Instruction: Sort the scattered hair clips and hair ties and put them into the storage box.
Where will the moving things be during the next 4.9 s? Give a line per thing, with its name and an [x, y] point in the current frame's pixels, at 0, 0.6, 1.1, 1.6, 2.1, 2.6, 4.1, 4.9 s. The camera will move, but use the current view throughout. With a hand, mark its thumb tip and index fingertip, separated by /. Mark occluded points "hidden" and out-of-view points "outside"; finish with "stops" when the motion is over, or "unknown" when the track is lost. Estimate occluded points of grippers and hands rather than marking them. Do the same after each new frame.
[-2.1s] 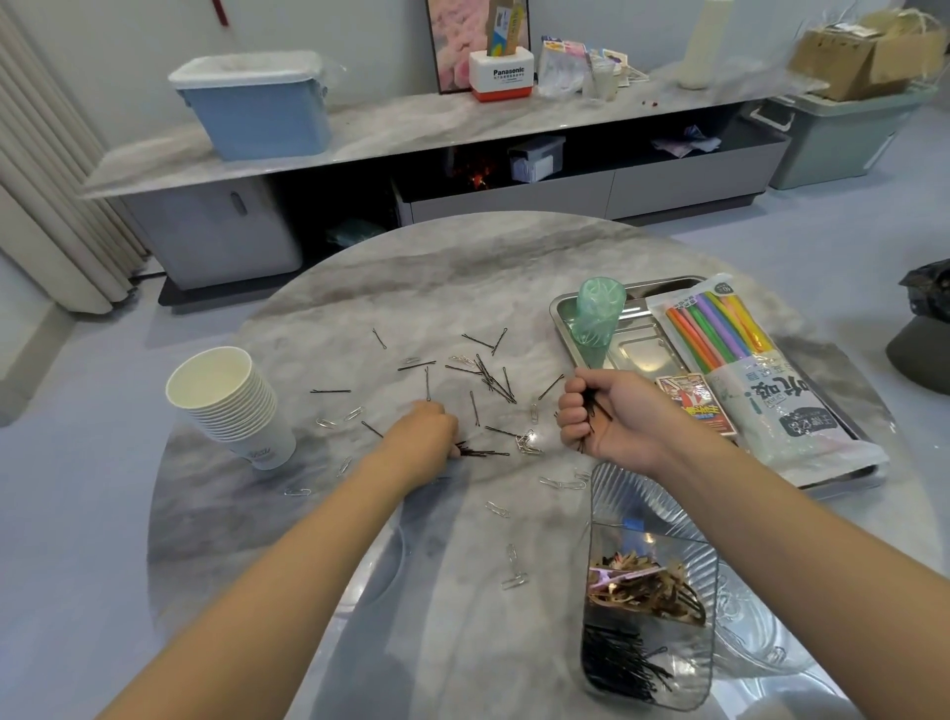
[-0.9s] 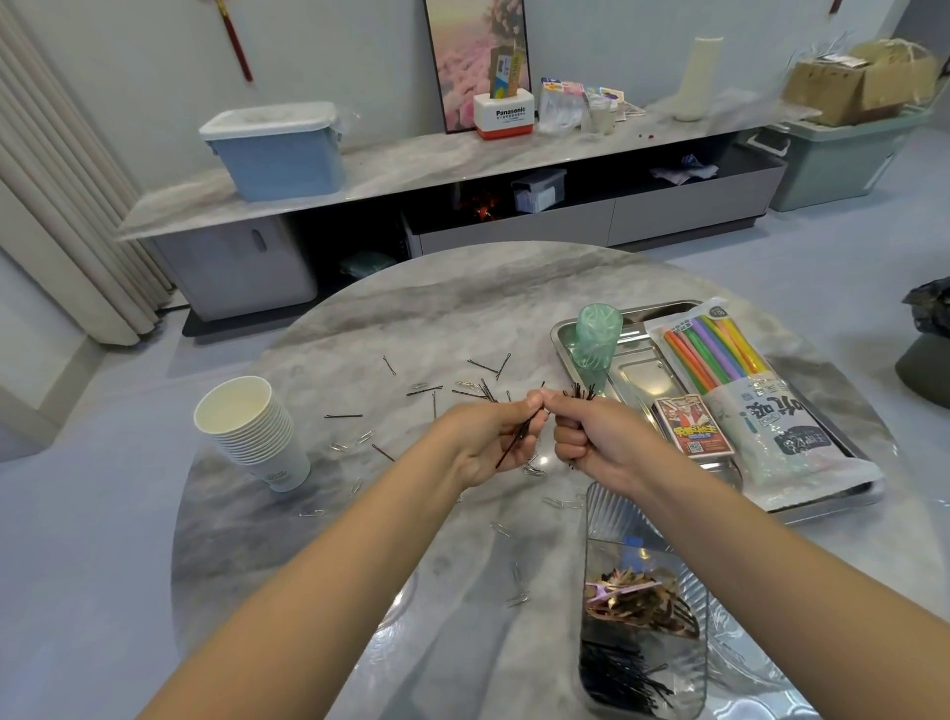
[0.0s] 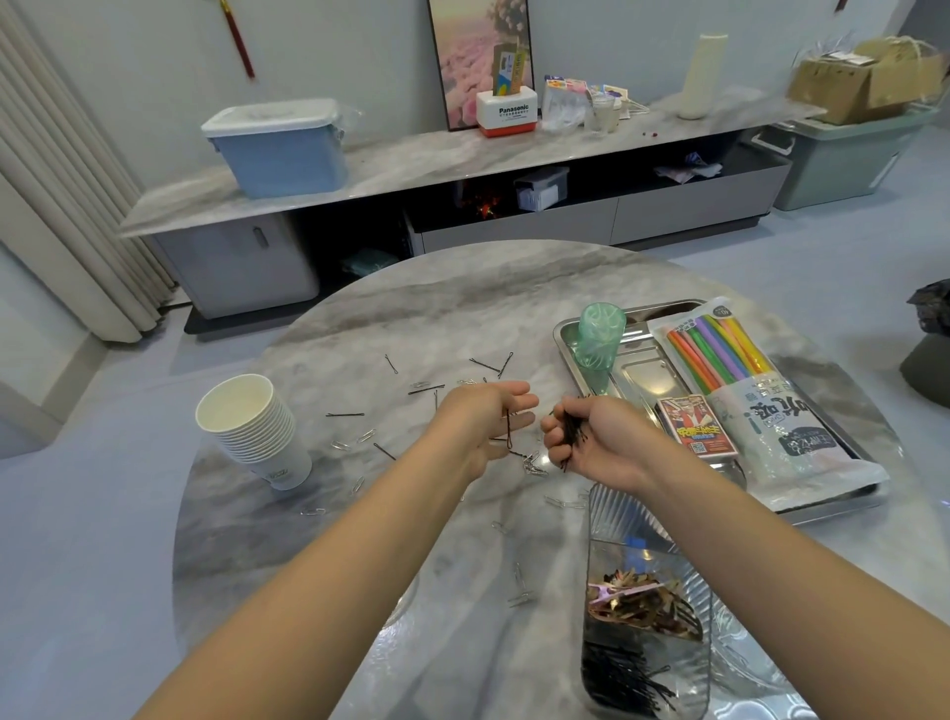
large bunch of black bobby pins: [572, 429] [563, 428] [607, 434] [638, 450] [636, 428] [627, 426] [592, 418] [598, 392]
left hand: [516, 405]/[532, 389] [533, 396]/[541, 375] [532, 444]/[547, 440] [550, 440]/[562, 440] [574, 416]/[580, 414] [526, 424]/[531, 431] [480, 461]/[462, 438] [513, 389]/[515, 407]
right hand: [558, 408]/[556, 412] [536, 408]/[540, 419] [589, 417]/[569, 405] [589, 428]/[607, 431] [596, 433]/[612, 448] [599, 425]/[587, 420] [563, 389]/[558, 393] [562, 376]/[550, 374]

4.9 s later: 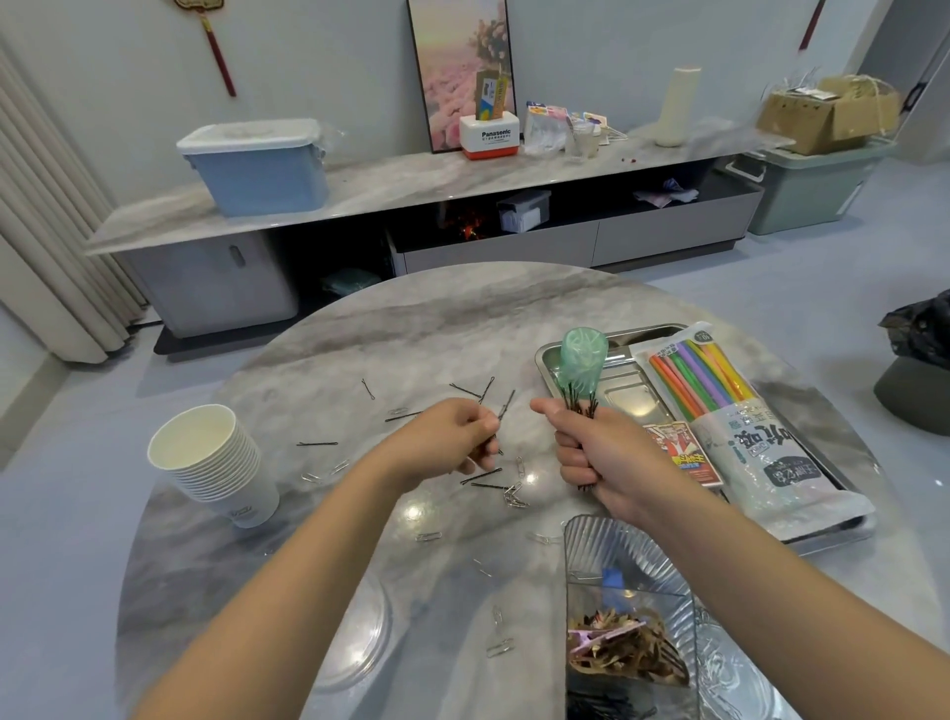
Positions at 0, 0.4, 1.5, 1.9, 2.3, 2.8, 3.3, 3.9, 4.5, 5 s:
large bunch of black bobby pins: [580, 423] [586, 415] [631, 430] [635, 442] [624, 452] [617, 428] [612, 448] [579, 416] [577, 412] [524, 427]
left hand: [492, 419]/[494, 439] [523, 436]/[523, 452] [549, 463]/[541, 458] [576, 440]/[569, 447] [511, 463]/[518, 472] [529, 423]/[532, 428] [468, 476]/[473, 482] [517, 441]/[520, 462] [496, 435]/[496, 443] [452, 459]/[452, 462]
right hand: [543, 406]/[530, 404] [546, 406]/[536, 402] [612, 398]/[616, 418] [615, 413]/[622, 432] [601, 423]/[599, 436] [583, 405]/[566, 424] [586, 413]/[582, 441] [545, 406]/[526, 417] [536, 409]/[533, 421] [503, 423]/[488, 415]

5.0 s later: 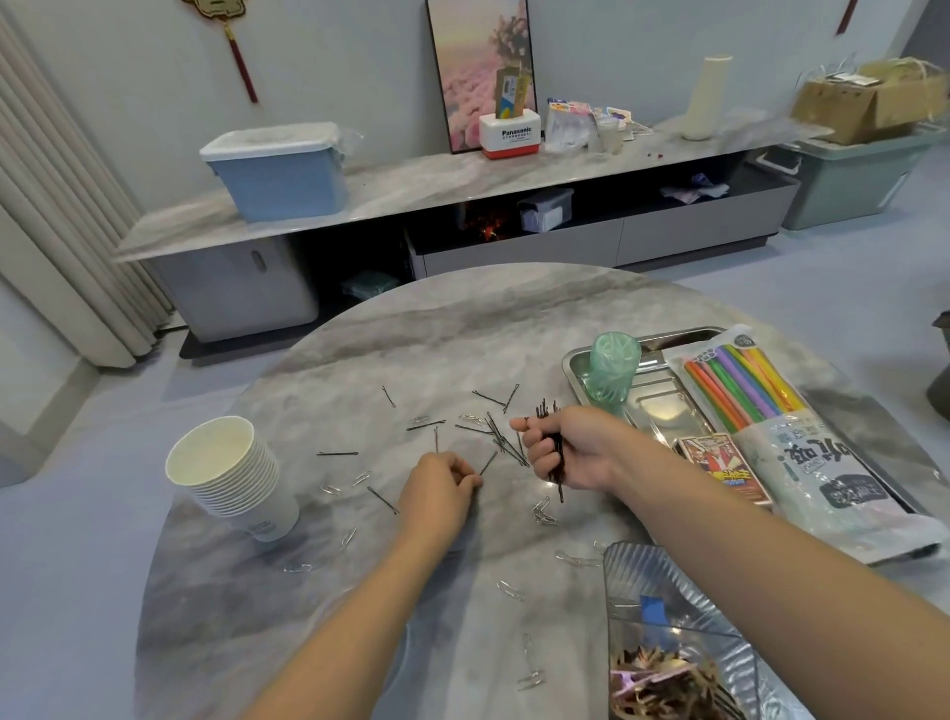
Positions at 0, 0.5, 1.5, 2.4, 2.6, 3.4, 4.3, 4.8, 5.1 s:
large bunch of black bobby pins: [554, 441] [542, 425] [561, 419] [551, 448] [553, 448] [561, 445] [556, 444] [566, 446] [559, 461]
small bunch of black bobby pins: [503, 439] [503, 439] [503, 439] [503, 439] [503, 439] [515, 451] [494, 447] [527, 441] hidden
left hand: [476, 472]/[476, 476] [509, 430]/[509, 448] [516, 439]/[515, 450] [460, 434]/[472, 416] [469, 433]/[478, 430] [501, 445]/[510, 441] [491, 438]/[491, 455] [517, 459]/[526, 446] [504, 452]/[502, 432]
right hand: [531, 436]/[515, 428] [501, 419]/[502, 431] [520, 416]/[519, 427] [533, 432]/[533, 431] [533, 431]/[532, 430] [551, 423]/[548, 420] [509, 427]/[527, 438] [532, 412]/[528, 425] [544, 431]/[540, 440]

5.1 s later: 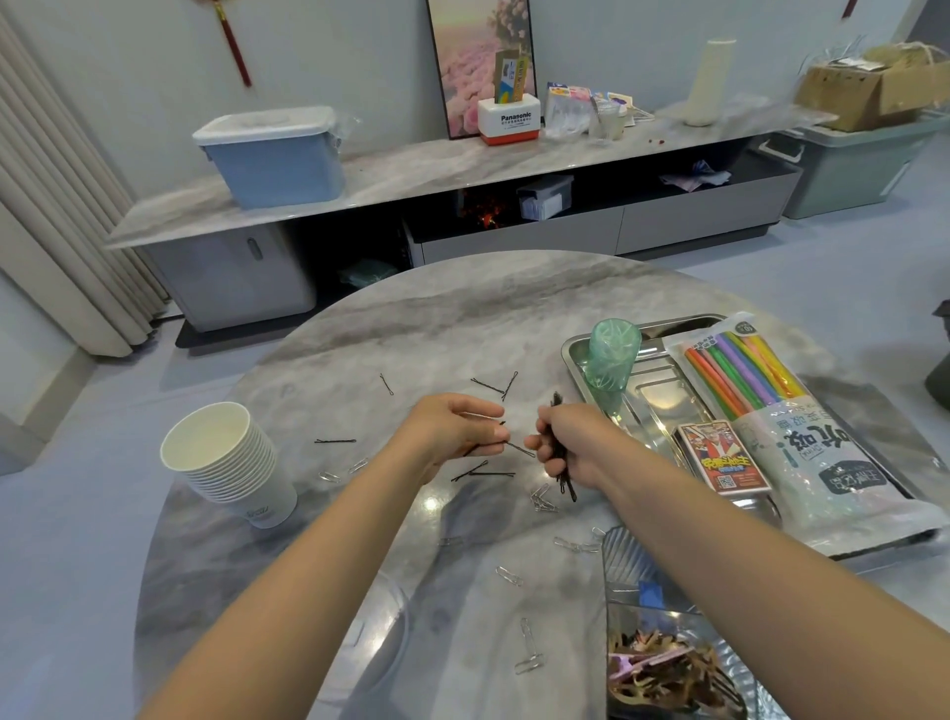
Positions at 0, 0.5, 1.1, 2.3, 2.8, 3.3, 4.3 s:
large bunch of black bobby pins: [558, 447] [538, 446] [546, 434] [561, 439] [539, 449] [551, 450] [543, 475]
left hand: [503, 438]/[501, 418] [499, 409]/[492, 395] [497, 378]/[498, 380] [508, 473]/[542, 468] [459, 429]/[516, 455] [464, 427]/[529, 455] [472, 463]/[525, 469]
right hand: [543, 417]/[539, 426] [499, 411]/[499, 434] [517, 407]/[504, 413] [565, 394]/[569, 394] [547, 391]/[541, 404] [540, 398]/[528, 393] [559, 378]/[533, 400]

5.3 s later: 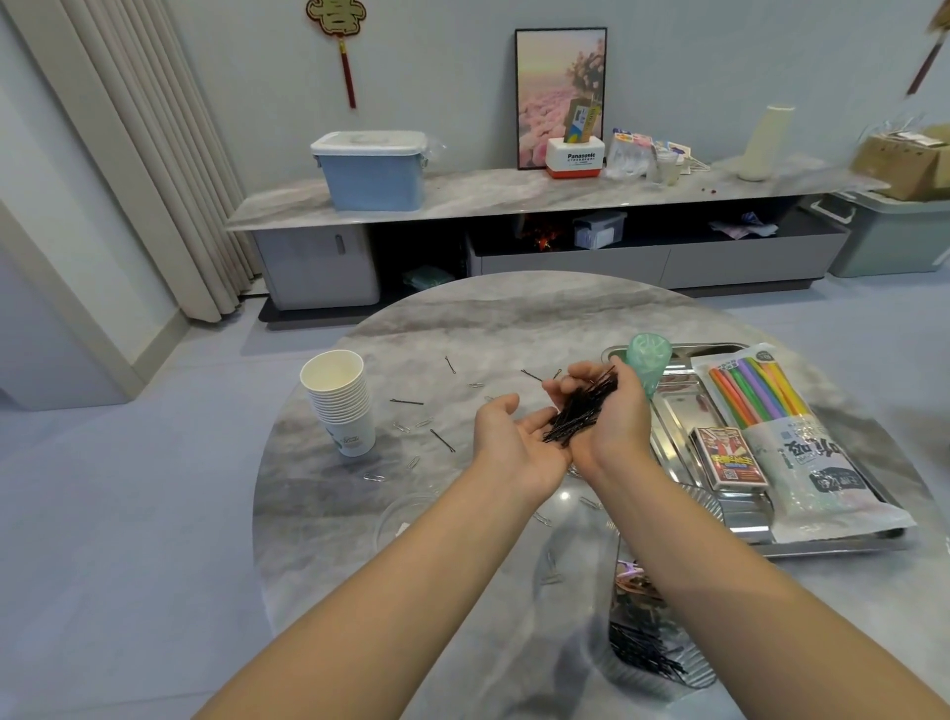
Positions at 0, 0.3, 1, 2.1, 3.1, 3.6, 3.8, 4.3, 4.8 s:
large bunch of black bobby pins: [582, 407] [581, 412] [621, 450] [701, 575] [709, 587] [693, 584] [694, 585] [698, 597] [692, 611]
left hand: [531, 398]/[571, 409] [537, 396]/[571, 398] [606, 472]/[618, 427] [711, 586]/[711, 555] [707, 591]/[708, 600] [688, 598]/[688, 563] [679, 591]/[689, 600] [684, 616]/[697, 616] [661, 610]/[663, 630]
right hand: [605, 358]/[575, 371] [615, 367]/[585, 373] [664, 402]/[637, 412] [716, 507]/[680, 512] [710, 537]/[700, 527] [698, 550]/[688, 533] [699, 549]/[689, 537] [698, 561]/[690, 548] [684, 617]/[658, 572]

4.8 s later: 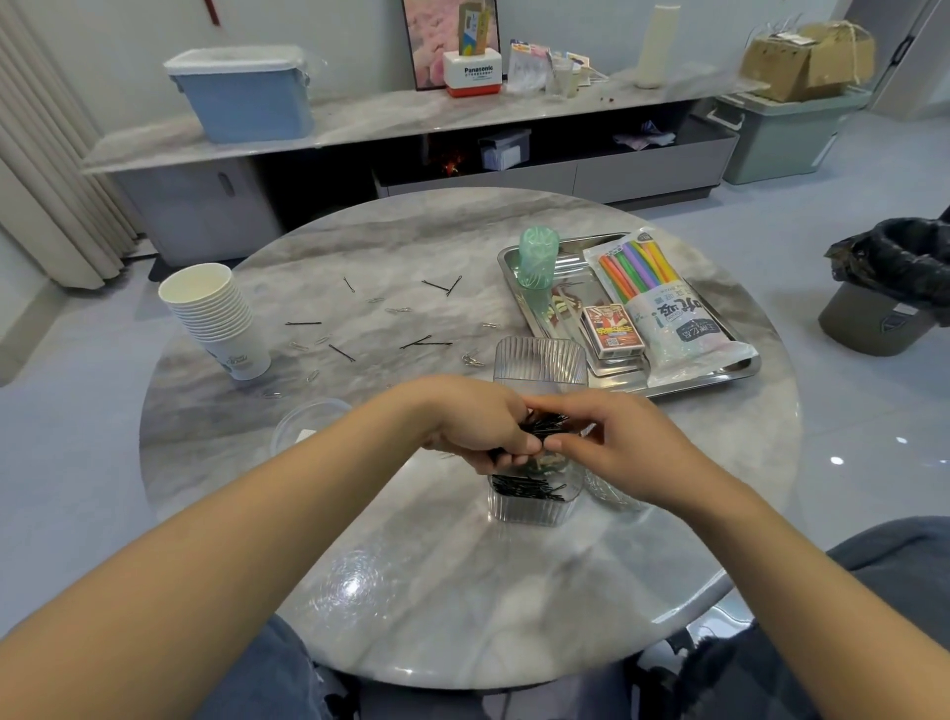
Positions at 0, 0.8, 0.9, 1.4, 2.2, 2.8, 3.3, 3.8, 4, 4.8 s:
large bunch of black bobby pins: [543, 426] [557, 469] [554, 471] [530, 482] [530, 482] hidden hidden hidden hidden hidden
black bobby pin: [341, 352] [341, 352] [341, 352] [341, 352] [341, 352] [342, 351] [342, 350] [358, 308] [366, 300] [379, 301]
black bobby pin: [416, 341] [416, 341] [416, 341] [416, 341] [416, 341] [416, 341] [394, 325] [372, 308] [375, 308] [386, 309]
black bobby pin: [433, 343] [433, 343] [433, 343] [433, 343] [433, 343] [433, 343] [416, 343] [382, 309] [382, 314] [381, 333]
left hand: [530, 443]/[529, 456] [533, 472]/[539, 466] [530, 468]/[534, 461] [509, 446]/[536, 445] [460, 350]/[473, 345] [356, 335]/[369, 330] [333, 355]/[342, 356] [364, 313]/[363, 310] [370, 309]/[369, 309] [312, 331]/[316, 322]
right hand: [544, 439]/[508, 394] [554, 478]/[541, 458] [548, 473]/[533, 454] [553, 477]/[547, 468] [488, 348]/[486, 340] [441, 334]/[435, 324] [435, 336]/[440, 336] [381, 318]/[378, 308] [376, 314]/[377, 316] [383, 319]/[390, 320]

